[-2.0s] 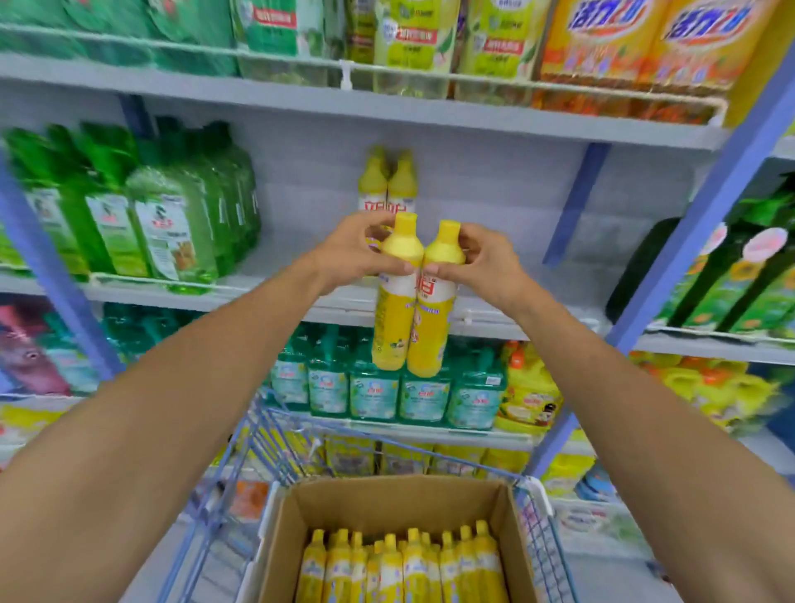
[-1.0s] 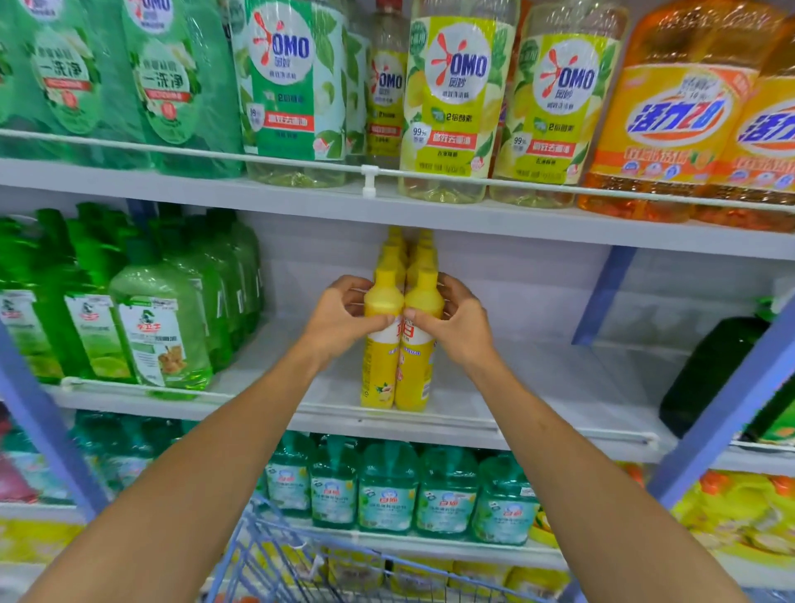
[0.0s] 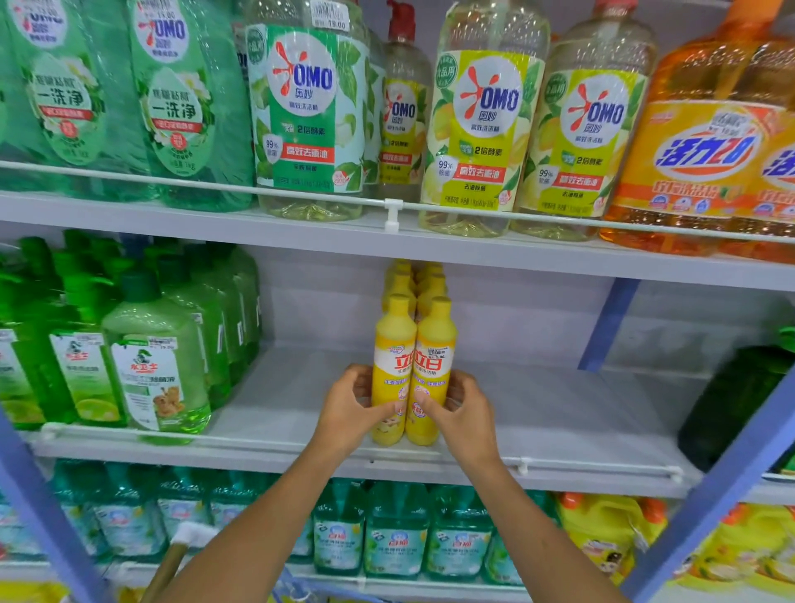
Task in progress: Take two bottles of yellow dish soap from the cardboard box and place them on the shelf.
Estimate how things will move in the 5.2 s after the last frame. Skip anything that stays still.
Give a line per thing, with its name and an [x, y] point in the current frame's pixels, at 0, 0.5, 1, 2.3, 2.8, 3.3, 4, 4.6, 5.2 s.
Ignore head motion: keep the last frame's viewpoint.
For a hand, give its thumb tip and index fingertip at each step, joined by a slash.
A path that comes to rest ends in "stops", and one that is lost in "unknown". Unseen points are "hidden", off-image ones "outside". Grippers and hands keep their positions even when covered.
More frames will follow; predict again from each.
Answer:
yellow dish soap bottle: [393, 369] [393, 363] [397, 355] [390, 344] stops
yellow dish soap bottle: [431, 372] [430, 364] [432, 357] [426, 348] stops
left hand: [403, 406]/[382, 376] [400, 407]/[382, 382] [404, 394]/[385, 376] [425, 525]/[393, 448] outside outside outside outside outside
right hand: [415, 395]/[438, 373] [412, 397]/[433, 374] [414, 389]/[435, 370] [443, 504]/[455, 439] outside/[525, 577] outside outside outside outside

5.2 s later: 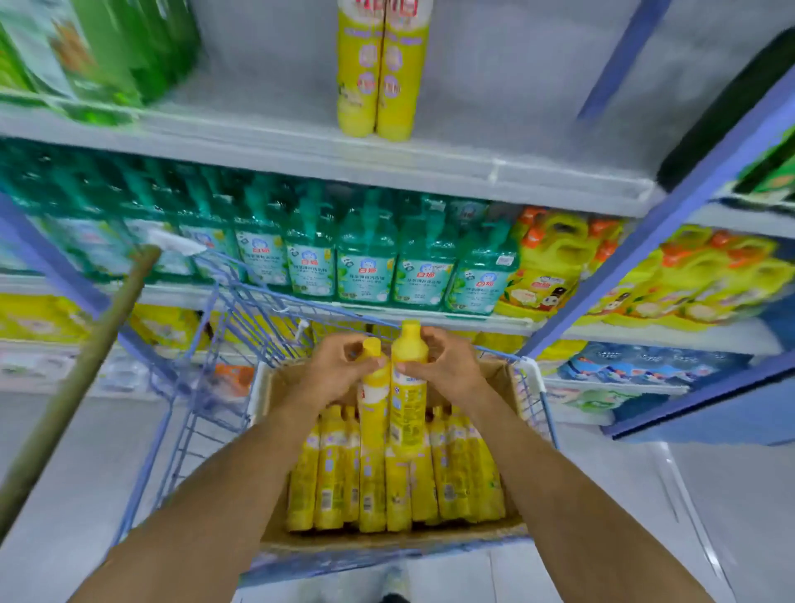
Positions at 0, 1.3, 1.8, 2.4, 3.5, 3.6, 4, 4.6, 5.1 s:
yellow dish soap bottle: [373, 404] outside [357, 8] [355, 14] [354, 23] stops
yellow dish soap bottle: [409, 389] [409, 4] [409, 22] [407, 13] [404, 26] [406, 29] stops
left hand: [386, 358]/[376, 352] outside [368, 21]/outside [379, 43]/[349, 6] [374, 66]/[349, 28] [372, 67]/[348, 30] stops
right hand: [394, 362]/[415, 331] outside [401, 2]/outside outside [389, 30]/[423, 5] [397, 40]/[422, 11] [396, 37]/[422, 11] [388, 37]/[416, 17] [386, 59]/[414, 35]

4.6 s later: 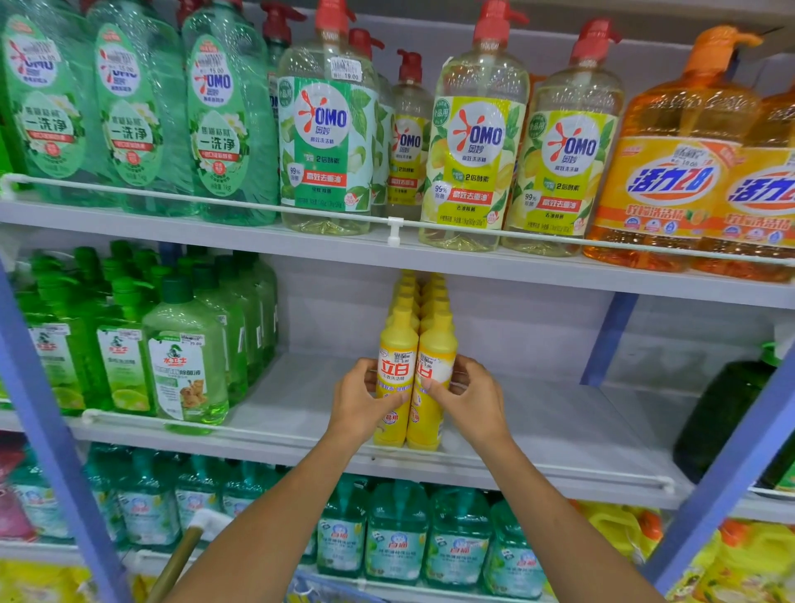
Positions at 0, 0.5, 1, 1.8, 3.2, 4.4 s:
left hand: [409, 393]/[386, 367] [408, 394]/[388, 370] [406, 399]/[387, 375] [408, 399]/[377, 372] outside outside
right hand: [419, 382]/[440, 363] [418, 394]/[438, 372] [418, 394]/[439, 374] [420, 394]/[438, 375] outside outside

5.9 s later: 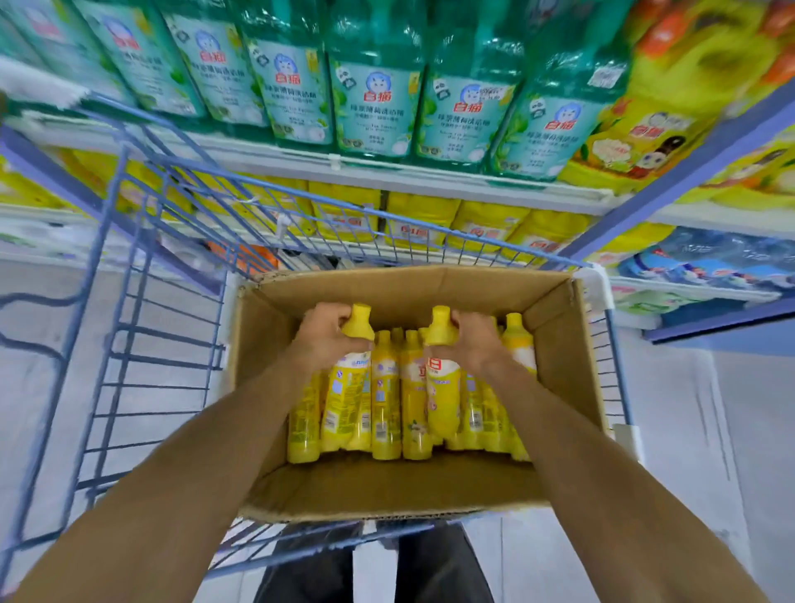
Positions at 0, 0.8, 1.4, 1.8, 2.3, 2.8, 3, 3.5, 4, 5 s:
yellow dish soap bottle: [348, 377] hidden hidden outside outside outside outside outside outside outside
yellow dish soap bottle: [442, 373] outside hidden outside outside outside outside outside outside outside
right hand: [424, 350]/[442, 333] outside unknown

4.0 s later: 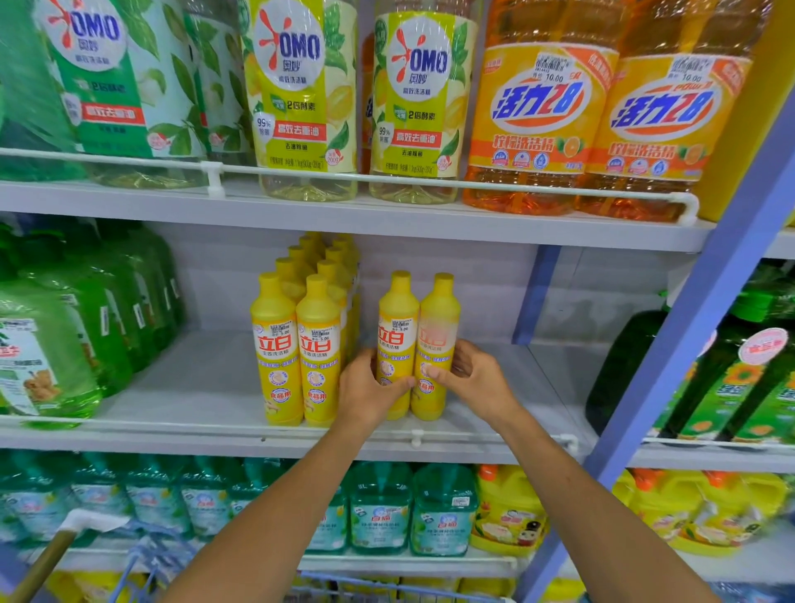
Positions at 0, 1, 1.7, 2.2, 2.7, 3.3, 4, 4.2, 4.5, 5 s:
yellow dish soap bottle: [396, 346] [393, 318] [389, 293] [389, 290] [389, 290] stops
yellow dish soap bottle: [435, 347] [427, 322] [419, 298] [418, 294] stops
left hand: [415, 382]/[391, 358] [408, 360]/[388, 349] [403, 337]/[379, 328] [403, 335]/[379, 324] [404, 333]/[382, 324] [406, 346]/[395, 335] [380, 466]/[356, 416] [267, 533]/[246, 465] outside/[150, 549] outside
right hand: [427, 375]/[437, 346] [412, 359]/[429, 349] [404, 335]/[419, 319] [402, 333]/[417, 322] [403, 334]/[417, 323] [418, 329]/[434, 314] [418, 455]/[448, 395] [323, 532]/[368, 451] outside/[241, 523] outside

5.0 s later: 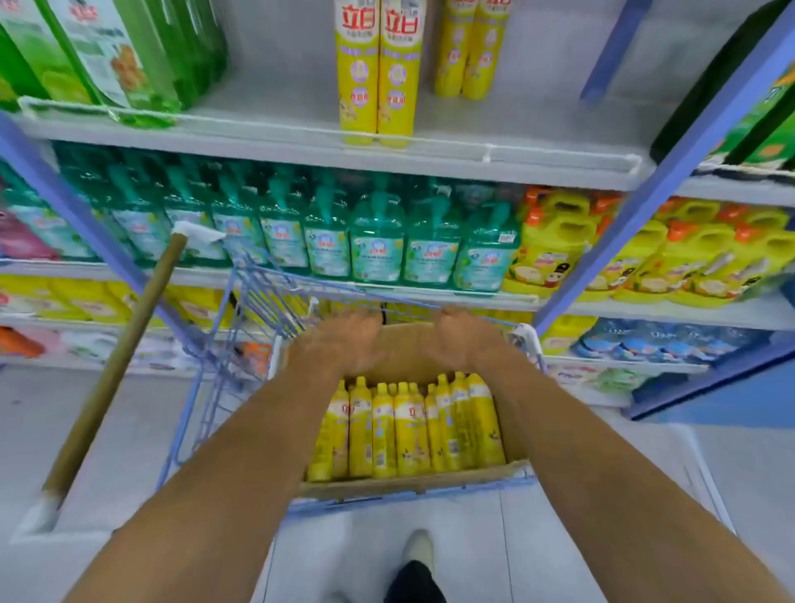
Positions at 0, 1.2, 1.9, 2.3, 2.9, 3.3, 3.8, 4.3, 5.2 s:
yellow dish soap bottle: [322, 450] [324, 426] [338, 426] [369, 358] [427, 111] outside outside [505, 1] outside
yellow dish soap bottle: [406, 431] [405, 431] [404, 428] [411, 365] [485, 143] outside [555, 7] [542, 16] [537, 25]
left hand: [393, 348]/[374, 321] [341, 396]/[327, 390] [357, 412]/[345, 406] [384, 356]/[368, 344] [447, 125]/[426, 102] outside [524, 16]/[497, 2] [491, 88]/[469, 49] [502, 90]/[468, 58]
right hand: [417, 347]/[434, 320] [395, 408]/[411, 403] [395, 413]/[406, 399] [403, 357]/[419, 346] [474, 137]/[492, 116] outside [517, 18]/outside [514, 49]/[530, 29] [499, 73]/[528, 53]

